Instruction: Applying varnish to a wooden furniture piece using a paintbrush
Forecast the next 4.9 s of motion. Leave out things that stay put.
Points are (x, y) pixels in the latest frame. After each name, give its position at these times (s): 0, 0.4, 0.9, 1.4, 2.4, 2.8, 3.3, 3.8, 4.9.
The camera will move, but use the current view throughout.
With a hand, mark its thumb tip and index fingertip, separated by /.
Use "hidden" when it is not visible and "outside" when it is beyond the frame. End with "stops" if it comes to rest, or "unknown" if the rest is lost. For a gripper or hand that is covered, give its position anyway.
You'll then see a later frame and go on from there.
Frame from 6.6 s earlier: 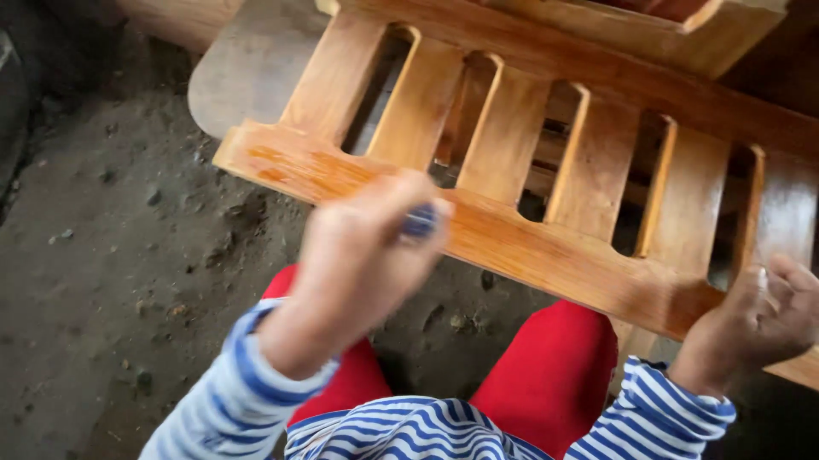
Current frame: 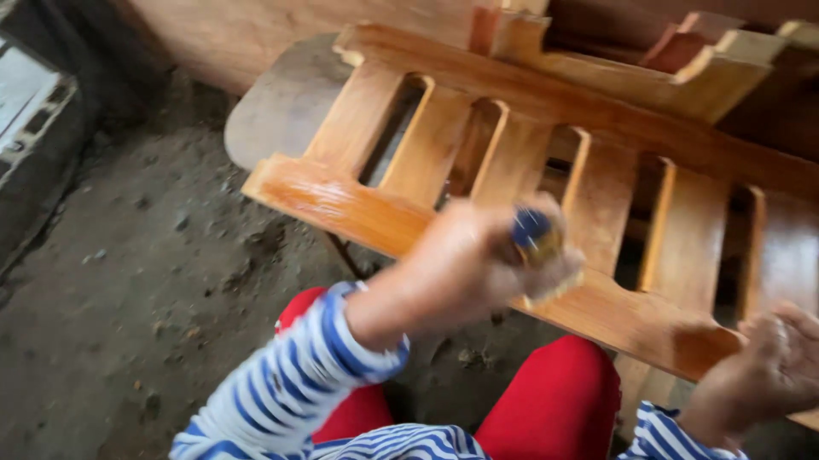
paintbrush with blue and yellow handle: (540, 249) (498, 154) (559, 80) (527, 147) (511, 82) (492, 154) (529, 164) (592, 77) (584, 146)
left hand: (576, 265)/(548, 255) (509, 185)/(517, 175) (568, 107)/(564, 86) (553, 182)/(546, 170) (539, 102)/(529, 100) (515, 191)/(508, 174) (553, 197)/(537, 191) (610, 96)/(582, 85) (594, 141)/(584, 131)
right hand: (765, 321)/(769, 312) (760, 319)/(770, 313) (772, 331)/(777, 320) (769, 332)/(774, 319) (776, 341)/(769, 321) (770, 332)/(771, 318) (763, 332)/(773, 321) (769, 325)/(778, 317) (769, 329)/(776, 322)

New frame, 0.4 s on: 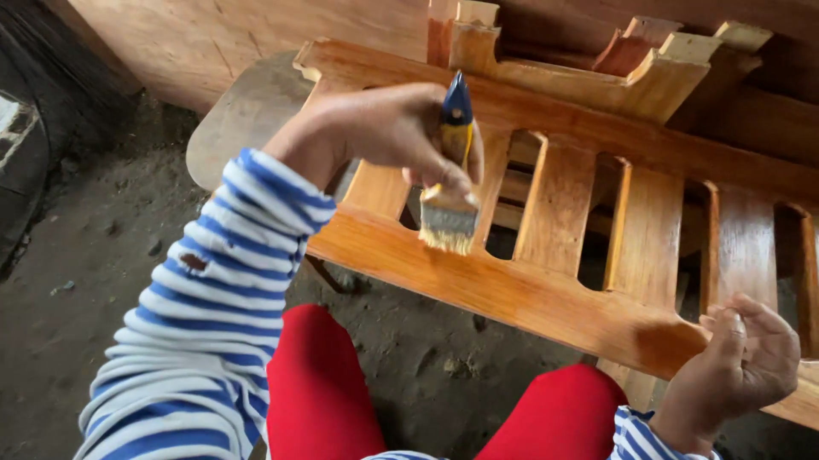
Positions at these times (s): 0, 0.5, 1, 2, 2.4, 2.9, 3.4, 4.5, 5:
paintbrush with blue and yellow handle: (453, 164) (513, 87) (480, 156) (463, 91) (447, 164) (484, 172) (542, 84) (543, 150) (532, 106)
left hand: (466, 194)/(475, 183) (524, 113)/(517, 93) (507, 189)/(501, 177) (492, 110)/(482, 108) (472, 200)/(465, 183) (509, 204)/(493, 198) (561, 101)/(534, 91) (552, 145)/(542, 136) (558, 114)/(540, 104)
right hand: (726, 311)/(734, 304) (737, 322)/(741, 311) (735, 323)/(738, 310) (741, 332)/(733, 313) (735, 323)/(735, 310) (728, 324)/(737, 312) (733, 317)/(740, 309) (733, 321)/(739, 313) (735, 324)/(740, 312)

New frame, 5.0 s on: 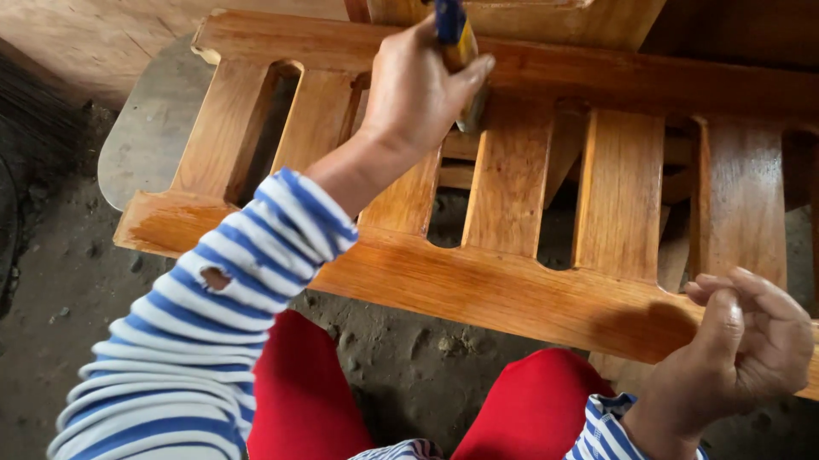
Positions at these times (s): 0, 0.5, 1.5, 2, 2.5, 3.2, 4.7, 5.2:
paintbrush with blue and yellow handle: (461, 57) (460, 97) (454, 37) (428, 91) (410, 175) (423, 136) (388, 127) (433, 41)
left hand: (492, 63)/(471, 53) (484, 99)/(459, 104) (484, 23)/(458, 36) (457, 89)/(444, 95) (443, 195)/(404, 191) (436, 143)/(412, 144) (397, 165)/(392, 134) (460, 74)/(434, 54)
right hand: (729, 296)/(734, 281) (726, 295)/(732, 277) (730, 294)/(733, 280) (726, 301)/(729, 278) (730, 296)/(731, 277) (721, 292)/(726, 275) (746, 290)/(742, 263) (749, 296)/(748, 268)

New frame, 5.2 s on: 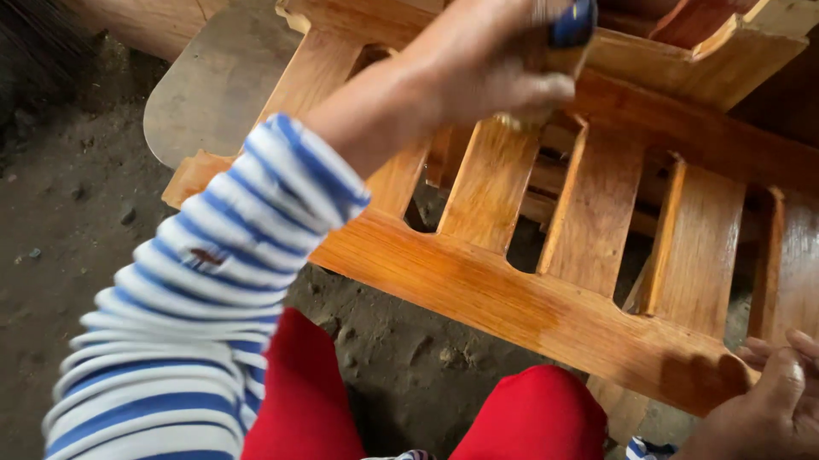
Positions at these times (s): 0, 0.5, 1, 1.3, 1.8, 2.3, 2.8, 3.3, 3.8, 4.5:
paintbrush with blue and yellow handle: (553, 61) (526, 130) (450, 143) (416, 164) (490, 41) (443, 171) (508, 16) (538, 24) (553, 7) outside
left hand: (568, 99)/(552, 74) (530, 160)/(514, 138) (490, 176)/(474, 174) (459, 204)/(445, 195) (526, 50)/(497, 45) (481, 212)/(461, 193) (548, 23)/(520, 26) outside outside outside
right hand: (785, 360)/(786, 334) (779, 353)/(775, 332) (775, 347)/(746, 339) (775, 353)/(732, 350) (781, 348)/(737, 346) (778, 350)/(737, 346) (777, 346)/(772, 326) (786, 348)/(782, 330) (775, 350)/(775, 330) (770, 354)/(770, 335)

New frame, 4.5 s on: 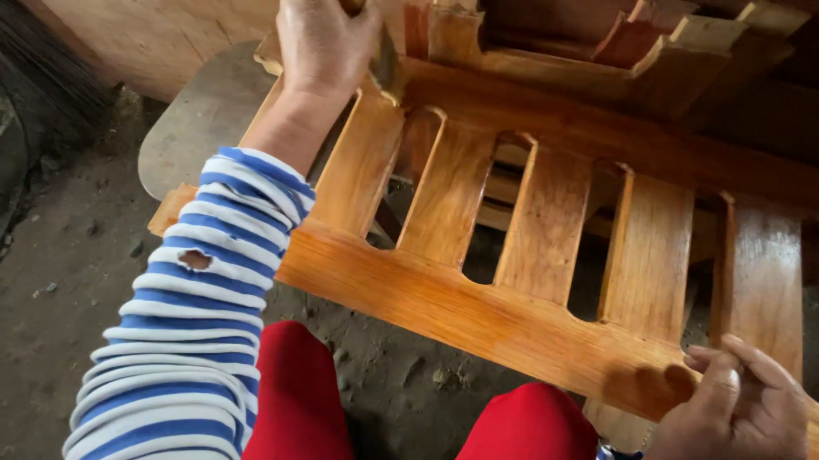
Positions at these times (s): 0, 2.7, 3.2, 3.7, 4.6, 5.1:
paintbrush with blue and yellow handle: (372, 32) hidden (347, 35) (532, 24) (414, 106) (388, 283)

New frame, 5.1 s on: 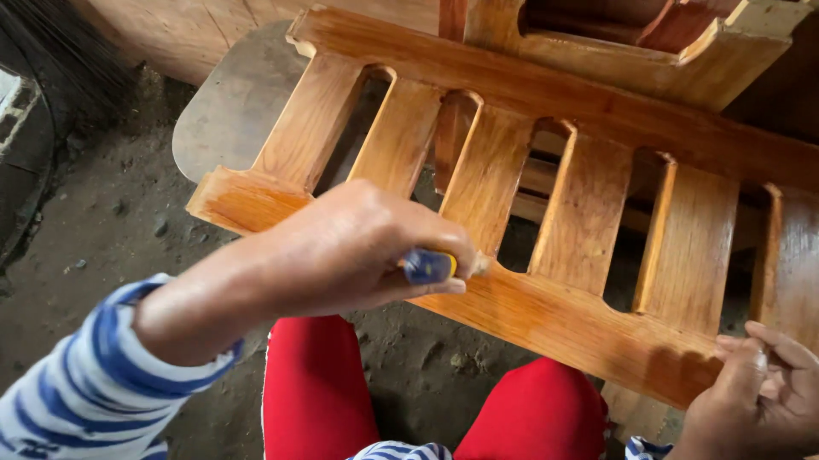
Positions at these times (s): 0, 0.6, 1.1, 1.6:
paintbrush with blue and yellow handle: (445, 266) (515, 86) (578, 159) hidden
left hand: (466, 285)/(462, 278) (537, 115)/(521, 90) (577, 171)/(556, 163) unknown
right hand: (754, 346)/(751, 326) (756, 344)/(753, 328) (749, 348)/(743, 329) (741, 350)/(729, 336)

